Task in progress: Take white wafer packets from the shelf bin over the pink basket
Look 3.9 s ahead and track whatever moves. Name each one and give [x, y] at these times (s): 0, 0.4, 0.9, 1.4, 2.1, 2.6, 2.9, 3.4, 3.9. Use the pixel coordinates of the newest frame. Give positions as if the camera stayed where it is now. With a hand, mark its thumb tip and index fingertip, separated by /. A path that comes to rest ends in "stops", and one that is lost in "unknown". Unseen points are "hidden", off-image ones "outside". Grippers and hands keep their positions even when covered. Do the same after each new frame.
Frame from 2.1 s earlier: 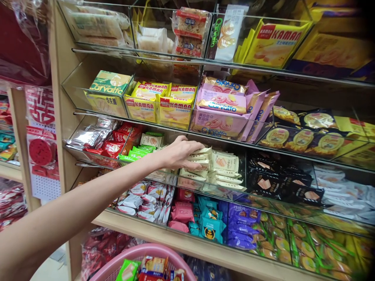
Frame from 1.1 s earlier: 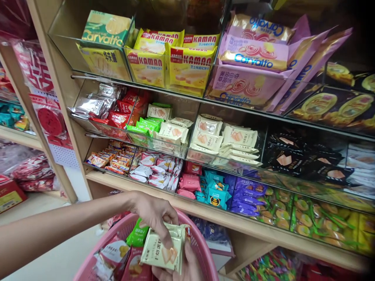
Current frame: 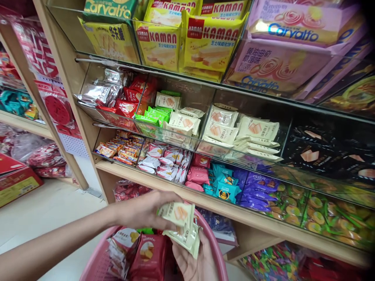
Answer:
bunch of white wafer packets: [182, 226] [180, 227] [177, 240] [180, 232] [176, 247] [175, 274] [173, 272] [168, 198] [198, 243]
left hand: [178, 231]/[187, 211] [175, 234]/[186, 211] [164, 253]/[182, 230] [164, 248]/[177, 228] [163, 248]/[180, 224] [171, 278]/outside [171, 271]/[189, 276] [163, 213]/[172, 198] [195, 262]/[192, 232]
right hand: [198, 227]/[184, 226] [198, 227]/[181, 224] [194, 228]/[178, 231] [202, 230]/[183, 222] [189, 234]/[177, 233] unknown

